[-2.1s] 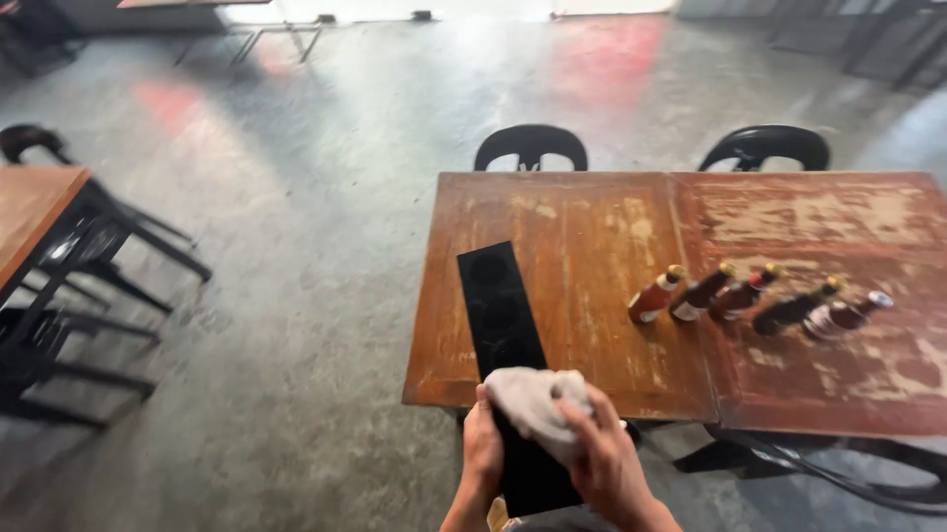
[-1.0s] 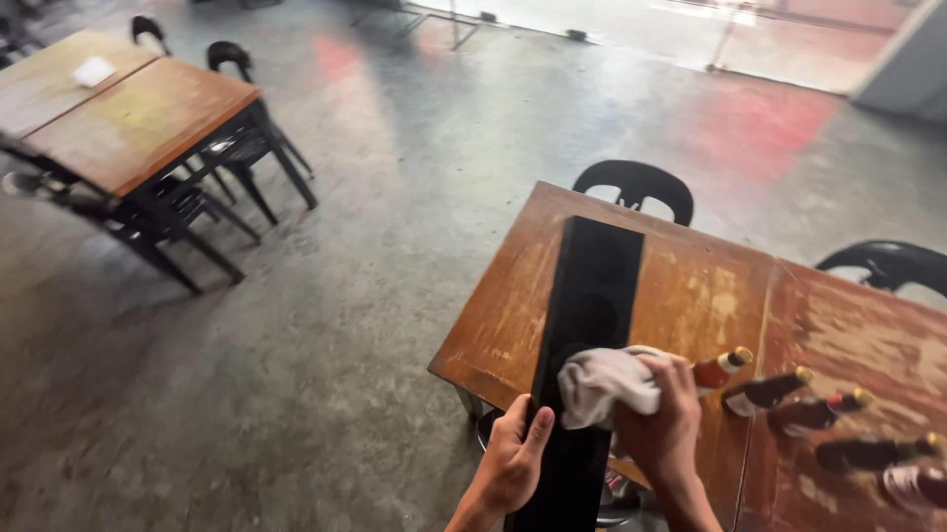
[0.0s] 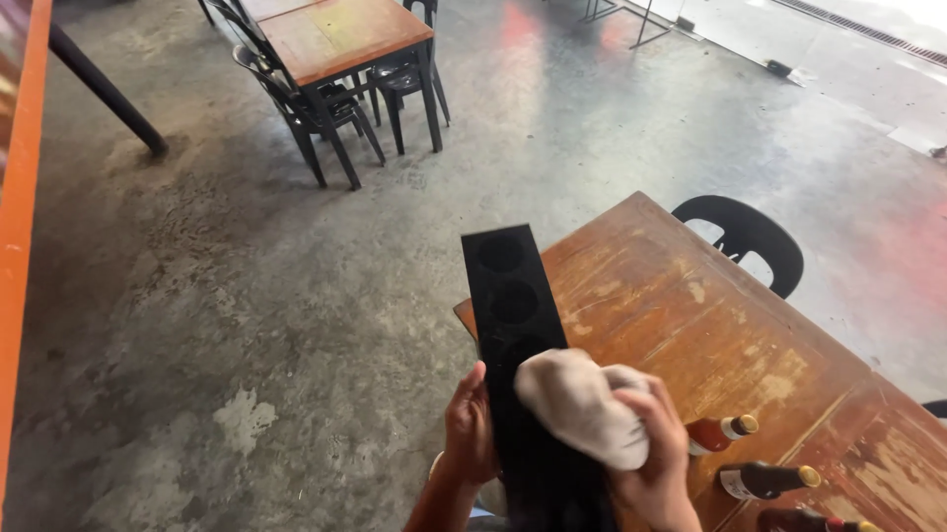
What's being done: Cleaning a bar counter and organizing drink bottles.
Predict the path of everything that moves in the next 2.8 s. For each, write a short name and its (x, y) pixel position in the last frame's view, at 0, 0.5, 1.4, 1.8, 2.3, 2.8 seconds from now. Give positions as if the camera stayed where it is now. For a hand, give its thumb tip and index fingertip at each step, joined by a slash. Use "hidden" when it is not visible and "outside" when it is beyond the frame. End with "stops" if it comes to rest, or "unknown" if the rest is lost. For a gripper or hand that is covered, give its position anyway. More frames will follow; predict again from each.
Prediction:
long black bottle holder tray: (527, 369) (494, 332) (455, 306) (469, 306) (513, 321) (526, 304)
white cleaning cloth: (583, 405) (627, 361) (471, 305) (575, 349) (583, 393) (551, 373)
left hand: (477, 361)/(529, 363) (462, 331)/(486, 324) (432, 320)/(461, 300) (437, 317)/(459, 302) (481, 317)/(519, 318) (532, 305)/(516, 300)
right hand: (625, 409)/(638, 378) (637, 379)/(653, 350) (462, 316)/(504, 285) (558, 340)/(578, 322) (525, 447)/(552, 426) (579, 379)/(600, 363)

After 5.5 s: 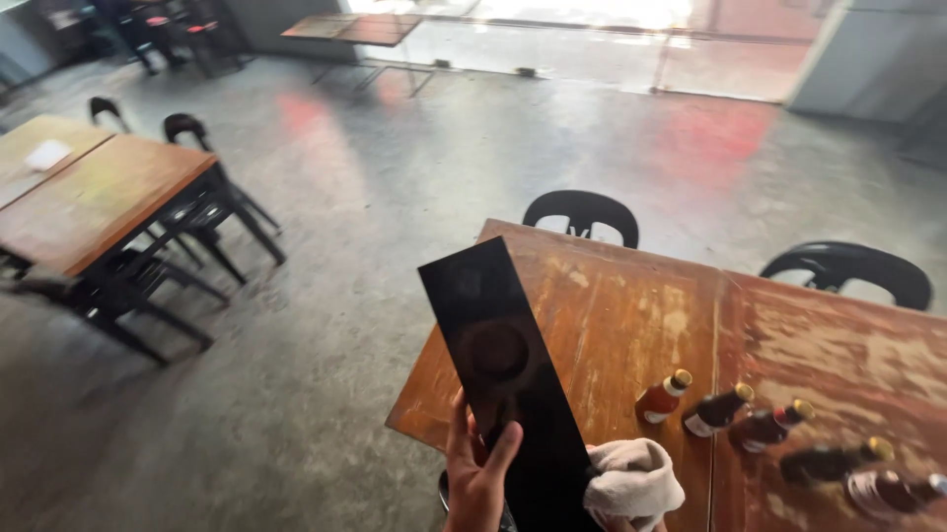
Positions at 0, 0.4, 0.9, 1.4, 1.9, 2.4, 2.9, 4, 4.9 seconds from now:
long black bottle holder tray: (511, 384) (474, 402) (481, 430) (463, 458) outside outside outside outside outside
white cleaning cloth: hidden hidden hidden (601, 471) outside outside outside outside outside
left hand: (498, 409)/(479, 381) (472, 413)/(449, 395) (515, 459)/(483, 435) (468, 506)/(459, 489) outside outside outside outside outside

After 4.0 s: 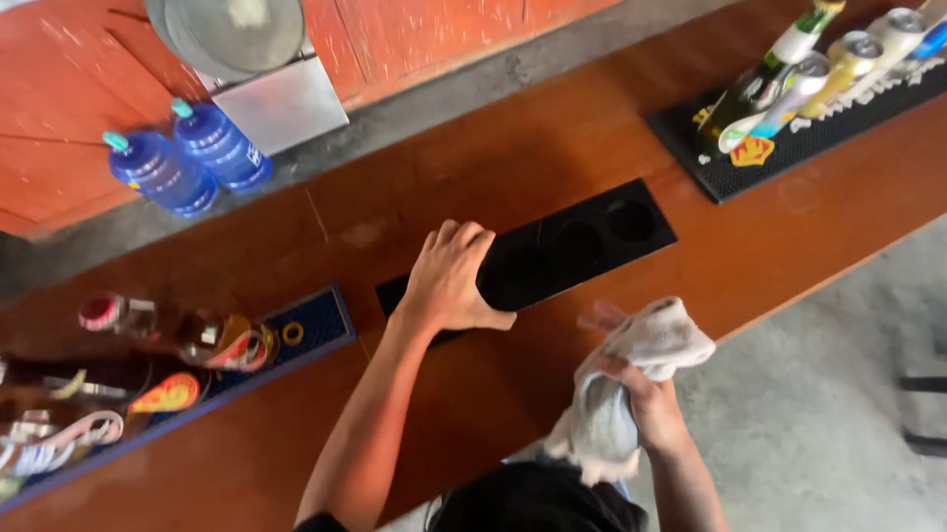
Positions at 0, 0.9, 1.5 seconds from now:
long black bottle holder tray: (530, 263) (486, 253) (486, 253)
white cleaning cloth: (624, 381) (597, 259) (634, 246)
left hand: (507, 323)/(490, 246) (500, 299)/(462, 218) (508, 279)/(478, 212)
right hand: (606, 374)/(608, 324) (592, 248)/(595, 226) (612, 228)/(613, 195)

